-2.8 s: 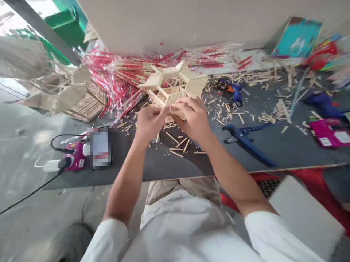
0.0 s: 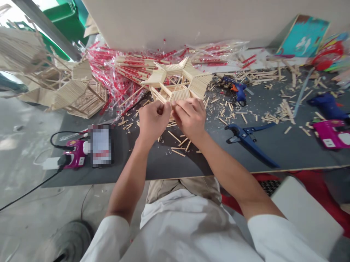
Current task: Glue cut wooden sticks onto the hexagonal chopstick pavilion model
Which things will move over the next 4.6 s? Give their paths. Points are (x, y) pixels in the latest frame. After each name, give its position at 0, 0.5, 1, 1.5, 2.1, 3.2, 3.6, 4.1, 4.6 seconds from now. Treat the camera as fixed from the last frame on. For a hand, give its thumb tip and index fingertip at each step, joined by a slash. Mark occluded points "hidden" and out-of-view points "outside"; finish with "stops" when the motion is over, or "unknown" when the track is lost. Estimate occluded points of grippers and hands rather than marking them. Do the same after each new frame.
hexagonal chopstick pavilion model: (177, 85) (177, 85) (177, 85) (179, 85) (178, 84) (191, 68) (194, 65) (194, 64) (185, 83)
short cut wooden stick: (173, 105) (173, 104) (167, 100) (170, 98) (169, 97) (166, 102) (168, 102) stops
left hand: (168, 103)/(162, 118) (169, 102)/(162, 117) (166, 101)/(162, 114) (174, 101)/(168, 111) (171, 102)/(166, 105) (168, 108)/(164, 107) (169, 108)/(167, 107) (169, 108)/(168, 105) (168, 100)/(170, 104)
right hand: (169, 112)/(170, 107) (171, 112)/(170, 105) (187, 115)/(196, 86) (204, 86)/(203, 92) (198, 88)/(197, 94) (203, 103)/(205, 84) (202, 109)/(207, 85) (202, 108)/(209, 84) (210, 90)/(203, 95)

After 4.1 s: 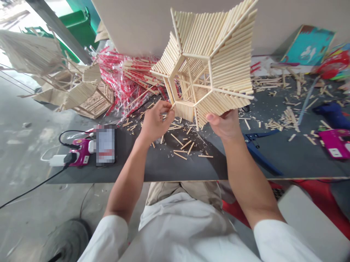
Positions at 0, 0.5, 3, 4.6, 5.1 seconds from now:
hexagonal chopstick pavilion model: (199, 71) (190, 88) (188, 91) stops
left hand: (173, 111)/(172, 109) (173, 104)/(174, 108) (164, 100)/(165, 104) (168, 104)/(166, 108) (169, 105)/(167, 108)
right hand: (206, 113)/(213, 90) (214, 96)/(207, 100) unknown

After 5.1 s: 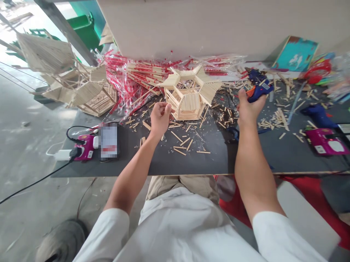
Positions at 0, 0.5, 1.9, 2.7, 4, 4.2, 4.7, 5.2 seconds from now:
blue hot glue gun with orange trigger: hidden (254, 87) (224, 88) (225, 90) (213, 93) (215, 92) (212, 94) (211, 95)
left hand: (170, 104)/(168, 107) (170, 104)/(167, 106) (174, 103)/(169, 105) (176, 111)/(175, 107) (172, 107)/(171, 108) (172, 107)/(170, 105) (172, 107)/(171, 105) (173, 107)/(173, 108)

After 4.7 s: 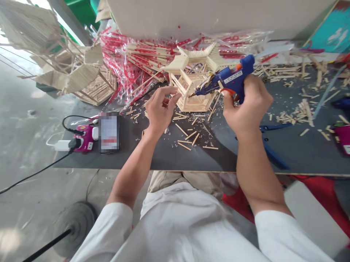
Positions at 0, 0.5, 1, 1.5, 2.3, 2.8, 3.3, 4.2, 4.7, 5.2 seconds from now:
blue hot glue gun with orange trigger: (230, 79) (228, 79) (228, 78) (229, 76) (266, 63) (271, 83) (264, 96) stops
short cut wooden stick: hidden hidden hidden hidden hidden hidden hidden (195, 103) (203, 102) (203, 101)
left hand: (178, 95)/(177, 93) (179, 96)/(179, 96) (179, 96)/(179, 96) (179, 97)/(179, 96) (180, 96)/(178, 94) (184, 97)/(179, 95) (197, 111)/(192, 102) (196, 109)/(189, 99) (123, 106)/(147, 113) unknown
right hand: (226, 91)/(232, 78) (224, 93)/(231, 78) (224, 92)/(231, 78) (224, 92)/(233, 76) (246, 76)/(250, 80) (255, 85)/(251, 92) (273, 77)/(269, 70) (196, 112)/(193, 106) (204, 105)/(205, 100) (206, 100)/(206, 94)

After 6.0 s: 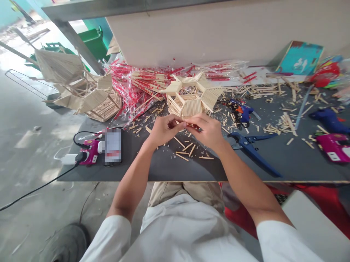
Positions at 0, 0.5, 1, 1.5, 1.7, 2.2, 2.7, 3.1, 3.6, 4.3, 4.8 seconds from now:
short cut wooden stick: (185, 122) (183, 123) (183, 123) (182, 115) stops
left hand: (187, 126)/(184, 125) (187, 127)/(184, 129) (187, 127)/(186, 129) (179, 121)/(176, 114) (179, 121)/(177, 114) (179, 120)/(177, 114) stops
right hand: (186, 127)/(184, 122) (185, 128)/(184, 126) (186, 129)/(185, 126) (184, 117)/(184, 115) (182, 116)/(182, 113) (181, 116)/(181, 113) (183, 117)/(181, 113) stops

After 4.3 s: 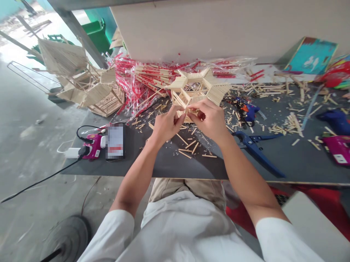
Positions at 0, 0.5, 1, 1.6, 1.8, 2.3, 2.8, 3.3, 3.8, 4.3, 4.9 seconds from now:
short cut wooden stick: (186, 110) (187, 110) (190, 112) (194, 113) (194, 114) (194, 114) (192, 113) (190, 112) (189, 112) (189, 111) (196, 113)
left hand: (184, 115)/(183, 111) (185, 115)/(183, 111) (185, 116)/(183, 110) (187, 114)/(183, 110) (187, 114)/(183, 110) (187, 114)/(183, 110) (187, 114)/(184, 111) (186, 114)/(184, 110) (184, 114)/(184, 109) (185, 114)/(184, 109) (190, 117)/(188, 117)
right hand: (189, 113)/(187, 109) (190, 111)/(187, 110) (192, 112)/(195, 109) (202, 111)/(202, 112) (203, 110)/(203, 112) (203, 111)/(202, 111) (198, 113)/(198, 112) (191, 120)/(190, 105) (190, 120)/(188, 106) (190, 120)/(187, 107) (207, 111)/(205, 101)

